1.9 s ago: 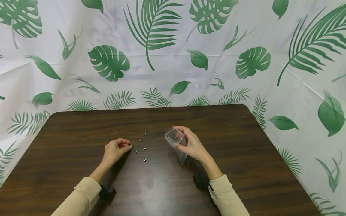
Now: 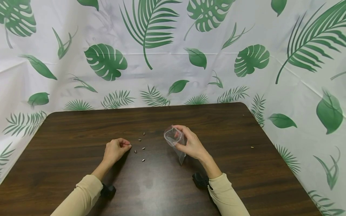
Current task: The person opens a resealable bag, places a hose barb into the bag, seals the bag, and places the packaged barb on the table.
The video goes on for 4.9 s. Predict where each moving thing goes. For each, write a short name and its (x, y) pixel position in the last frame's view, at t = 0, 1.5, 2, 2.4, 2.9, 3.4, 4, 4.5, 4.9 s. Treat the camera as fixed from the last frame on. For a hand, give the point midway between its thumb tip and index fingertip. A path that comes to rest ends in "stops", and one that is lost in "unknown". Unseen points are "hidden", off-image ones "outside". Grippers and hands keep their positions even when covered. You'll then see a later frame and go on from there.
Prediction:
small metal hose barb: (130, 145) (139, 138) (162, 134) (171, 134) hidden hidden hidden hidden hidden
left hand: (132, 146) (140, 138) (162, 134) (171, 135) (159, 132) (140, 139) (136, 151) stops

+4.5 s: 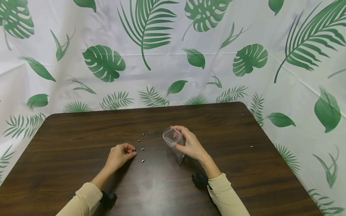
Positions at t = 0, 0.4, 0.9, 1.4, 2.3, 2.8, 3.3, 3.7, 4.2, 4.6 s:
small metal hose barb: (135, 152) (136, 151) (140, 143) (163, 135) hidden hidden hidden hidden hidden hidden
left hand: (137, 152) (136, 152) (140, 145) (162, 136) (160, 132) (145, 135) (139, 136) stops

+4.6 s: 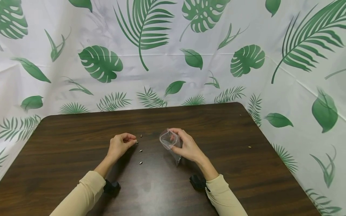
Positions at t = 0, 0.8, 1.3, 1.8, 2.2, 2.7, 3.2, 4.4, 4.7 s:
small metal hose barb: (137, 142) (137, 141) (138, 142) (137, 140) (151, 137) (168, 139) hidden hidden hidden
left hand: (137, 140) (138, 142) (138, 143) (138, 140) (151, 137) (168, 139) (159, 136) (141, 137) (142, 137)

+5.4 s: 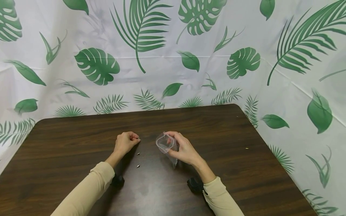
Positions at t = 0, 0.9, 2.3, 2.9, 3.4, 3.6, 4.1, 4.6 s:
small metal hose barb: (138, 154) (138, 154) (138, 154) (138, 154) (138, 154) (138, 154) (139, 154) (144, 145)
left hand: (140, 139) (139, 139) (158, 143) (139, 151) (139, 154) (139, 153) (139, 154) (144, 146)

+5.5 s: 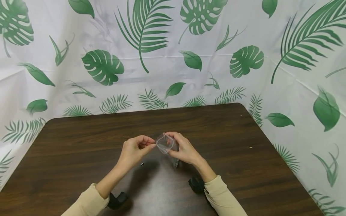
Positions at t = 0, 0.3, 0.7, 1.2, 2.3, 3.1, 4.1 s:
small metal hose barb: (142, 164) (142, 164) (142, 164) (143, 162) (162, 142) hidden hidden
left hand: (156, 145) (147, 154) (143, 163) (144, 164) (162, 143) (152, 142) (160, 145)

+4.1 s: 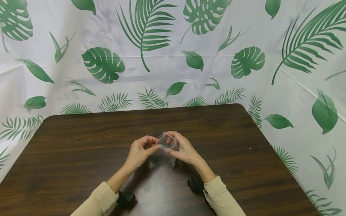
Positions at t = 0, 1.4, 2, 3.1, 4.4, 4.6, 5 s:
clear resealable plastic bag: (168, 149) (166, 149) (164, 144) (162, 146) (164, 144) stops
left hand: (160, 145) (158, 144) (157, 142) (159, 143) (154, 135) (153, 135) (152, 133)
right hand: (169, 142) (168, 139) (172, 136) (173, 137) (177, 134) stops

